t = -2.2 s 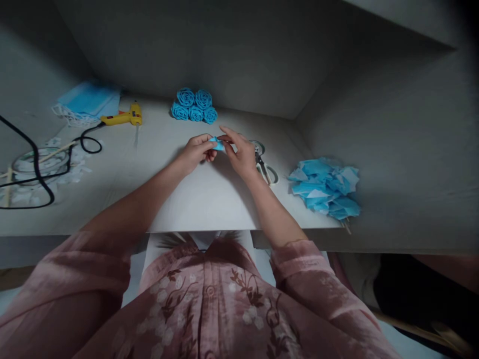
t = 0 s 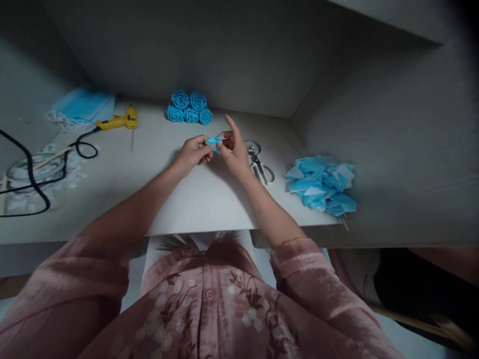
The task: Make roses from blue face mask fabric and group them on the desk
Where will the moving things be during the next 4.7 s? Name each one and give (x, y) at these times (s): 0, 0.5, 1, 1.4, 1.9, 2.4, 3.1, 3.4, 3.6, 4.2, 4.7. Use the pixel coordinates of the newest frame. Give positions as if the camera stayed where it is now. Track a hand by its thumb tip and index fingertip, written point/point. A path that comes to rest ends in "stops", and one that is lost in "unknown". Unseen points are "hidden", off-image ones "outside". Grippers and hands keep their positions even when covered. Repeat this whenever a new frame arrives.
left hand: (216, 147)/(212, 147) (215, 139)/(209, 146) (214, 137)/(210, 148) (217, 146)/(210, 149) (214, 148)/(210, 151) (215, 148)/(210, 152) (212, 145)/(209, 148) stops
right hand: (214, 141)/(223, 114) (215, 142)/(224, 116) (215, 139)/(225, 114) (218, 137)/(225, 116) (221, 135)/(227, 116) (217, 139)/(221, 118) (220, 144)/(210, 127) (220, 145)/(209, 126) (218, 138)/(221, 116) (213, 141)/(213, 131) (215, 138)/(212, 133)

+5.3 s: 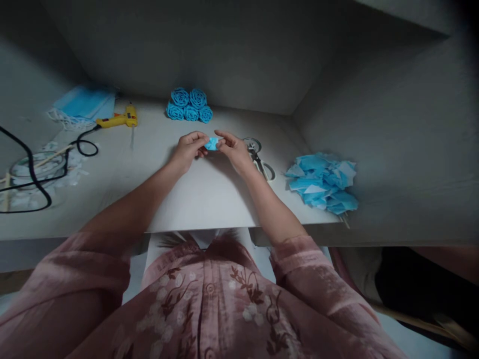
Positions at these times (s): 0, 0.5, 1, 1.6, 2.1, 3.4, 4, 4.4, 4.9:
left hand: (210, 139)/(206, 141) (213, 134)/(211, 145) (212, 145)/(208, 146) (209, 145)/(206, 147) (210, 145)/(207, 147) (220, 151)/(212, 155) (219, 152)/(213, 155) (219, 150)/(213, 153) (216, 149)/(212, 151)
right hand: (214, 141)/(212, 132) (215, 139)/(214, 132) (213, 142)/(211, 134) (261, 150)/(257, 148) (265, 148)/(259, 149) (221, 151)/(221, 158) (217, 156)/(219, 152) (223, 145)/(221, 151) (232, 141)/(230, 150)

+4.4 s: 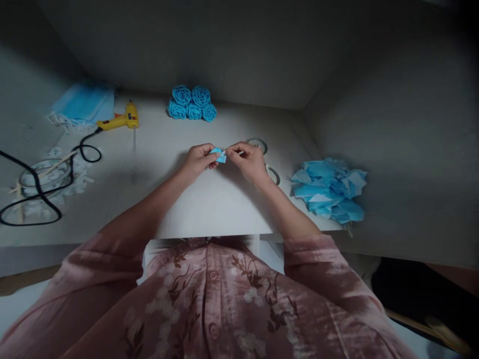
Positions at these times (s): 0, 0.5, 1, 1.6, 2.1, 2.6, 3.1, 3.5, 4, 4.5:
right hand: (227, 150)/(225, 157) (236, 149)/(234, 158) (231, 153)/(227, 154) (228, 155)/(225, 160) (224, 161)/(220, 155) (227, 155)/(223, 142) (229, 151)/(224, 139) (224, 155)/(223, 139) (270, 145)/(266, 141) (263, 145)/(260, 148)

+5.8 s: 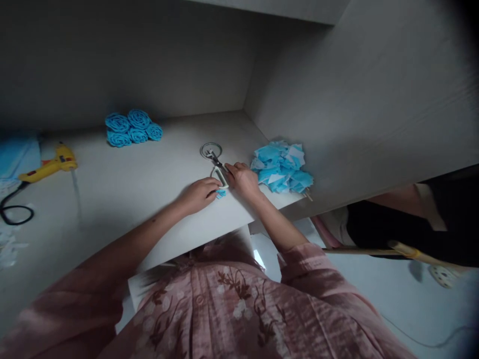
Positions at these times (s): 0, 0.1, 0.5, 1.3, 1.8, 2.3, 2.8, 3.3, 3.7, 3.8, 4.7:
small folded blue mask fabric piece: (222, 193) (215, 191) (214, 191) (215, 189) (214, 186) (214, 186) (215, 187) (187, 160) (186, 164) (183, 164) (176, 171)
scissors with pale handles: (222, 172) (219, 169) (210, 171) stops
small white piece of tape: hidden hidden hidden hidden hidden hidden (212, 127) (198, 148) (194, 153) (192, 153) (182, 162)
left hand: (215, 191)/(220, 193) (212, 190)/(216, 193) (208, 191)/(215, 192) (209, 190)/(213, 193) (207, 185)/(211, 189) (208, 185)/(210, 189) (208, 187)/(212, 190) (191, 164)/(190, 168) (182, 172)/(182, 172) (179, 171)/(181, 174) (182, 176)/(180, 181)
right hand: (227, 172)/(225, 165) (228, 172)/(224, 165) (221, 153)/(218, 152) (209, 147)/(207, 149) (213, 145)/(211, 149) (214, 143)/(211, 147) (213, 125)/(212, 128) (196, 143)/(196, 153) (190, 147)/(188, 162) (188, 149)/(185, 163) (185, 158)/(184, 162)

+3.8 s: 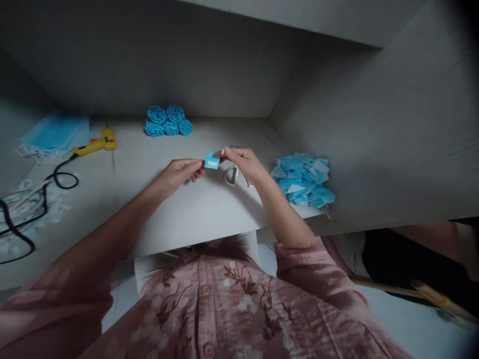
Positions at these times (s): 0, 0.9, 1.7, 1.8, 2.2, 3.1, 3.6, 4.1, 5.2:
small folded blue mask fabric piece: (212, 161) (203, 166) (202, 169) (202, 170) (203, 171) (201, 170) (206, 164) (201, 159) (204, 169)
small white piece of tape: (223, 152) (209, 158) (209, 161) (206, 163) hidden hidden hidden hidden hidden
left hand: (207, 166)/(207, 169) (207, 171)/(204, 175) (204, 169)/(202, 175) (203, 169)/(202, 174) (204, 170)/(203, 176) (202, 164)/(202, 169) (203, 165)/(205, 170) (192, 148)/(200, 163) (207, 174)/(203, 176)
right hand: (222, 147)/(214, 160) (214, 155)/(211, 158) (210, 156)/(207, 161) (209, 159)/(207, 164) (210, 161)/(208, 165) (206, 167)/(204, 168) (215, 158)/(204, 158) (213, 158)/(202, 154) (211, 156)/(207, 148)

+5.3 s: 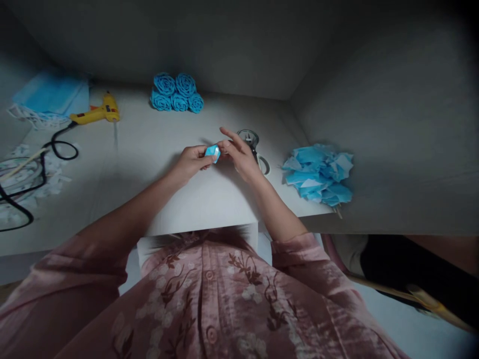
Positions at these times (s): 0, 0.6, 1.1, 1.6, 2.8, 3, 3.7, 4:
small folded blue mask fabric piece: (213, 154) (221, 154) (216, 146) (211, 148) (211, 150) (215, 155) (203, 134) (189, 123)
left hand: (218, 159)/(213, 161) (218, 158)/(212, 160) (212, 144)/(208, 151) (211, 148)/(206, 149) (209, 149)/(207, 135) (213, 150)/(212, 139) (196, 135)/(196, 128) (186, 126)/(184, 130)
right hand: (221, 140)/(216, 129) (226, 136)/(225, 124) (218, 146)/(216, 128) (215, 151)/(214, 131) (219, 143)/(216, 135) (218, 146)/(217, 136) (226, 135)/(221, 134) (226, 135)/(220, 136)

